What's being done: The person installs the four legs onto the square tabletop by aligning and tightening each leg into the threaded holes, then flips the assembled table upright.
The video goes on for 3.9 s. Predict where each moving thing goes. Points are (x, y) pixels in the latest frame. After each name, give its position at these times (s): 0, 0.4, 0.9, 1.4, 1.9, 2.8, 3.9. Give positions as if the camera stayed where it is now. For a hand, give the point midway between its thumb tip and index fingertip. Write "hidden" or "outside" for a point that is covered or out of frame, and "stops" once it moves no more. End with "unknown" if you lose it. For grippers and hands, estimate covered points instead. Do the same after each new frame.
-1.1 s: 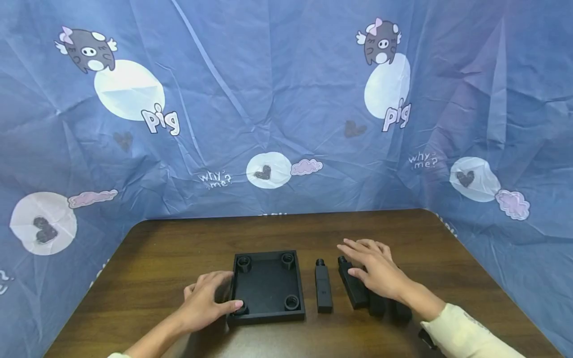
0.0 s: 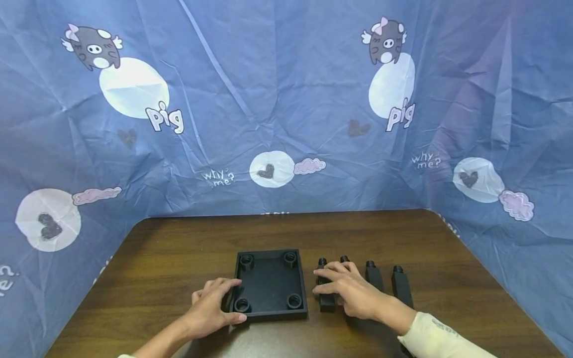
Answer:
black square table leg: (325, 286) (325, 285) (326, 285) (326, 285) (325, 278) (327, 255) (312, 241)
right hand: (321, 288) (321, 295) (319, 295) (317, 289) (315, 277) (319, 248) (306, 228)

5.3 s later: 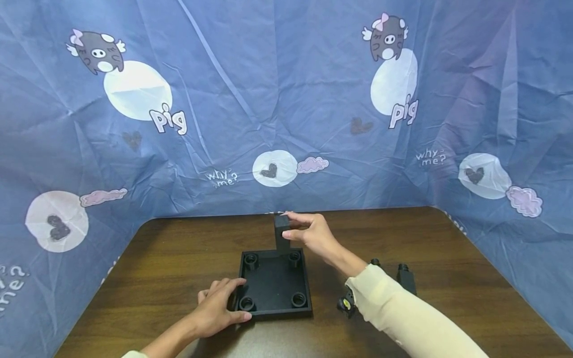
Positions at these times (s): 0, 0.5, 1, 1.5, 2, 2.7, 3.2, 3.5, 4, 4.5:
black square table leg: (283, 236) (269, 236) (255, 240) (250, 244) stops
right hand: (281, 222) (267, 222) (254, 227) (248, 231) (246, 233) (243, 228) stops

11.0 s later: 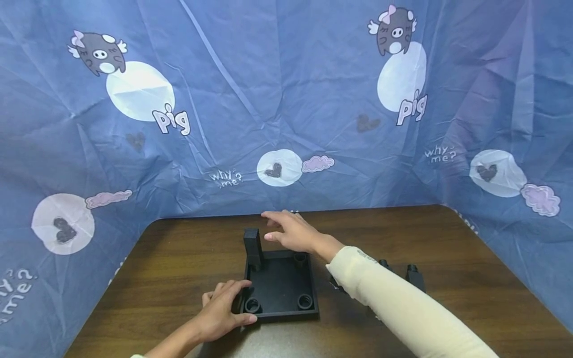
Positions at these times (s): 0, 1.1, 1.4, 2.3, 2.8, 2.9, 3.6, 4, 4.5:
black square table leg: (367, 281) (367, 281) (367, 281) (367, 281) (367, 283) (366, 283) (363, 284) (358, 283) (356, 255)
right hand: (261, 223) (317, 244) (328, 250) (359, 276) (361, 284) (360, 287) (354, 293) (346, 282) (343, 254)

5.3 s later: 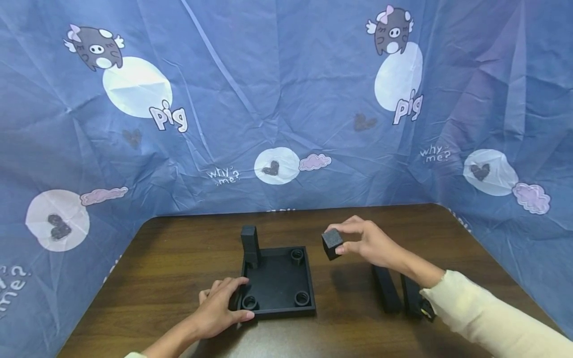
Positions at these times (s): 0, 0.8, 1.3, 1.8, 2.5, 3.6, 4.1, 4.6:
black square table leg: (333, 244) (315, 240) (304, 238) (299, 237) (296, 242) stops
right hand: (326, 237) (309, 228) (299, 226) (293, 223) (291, 228) (287, 229) stops

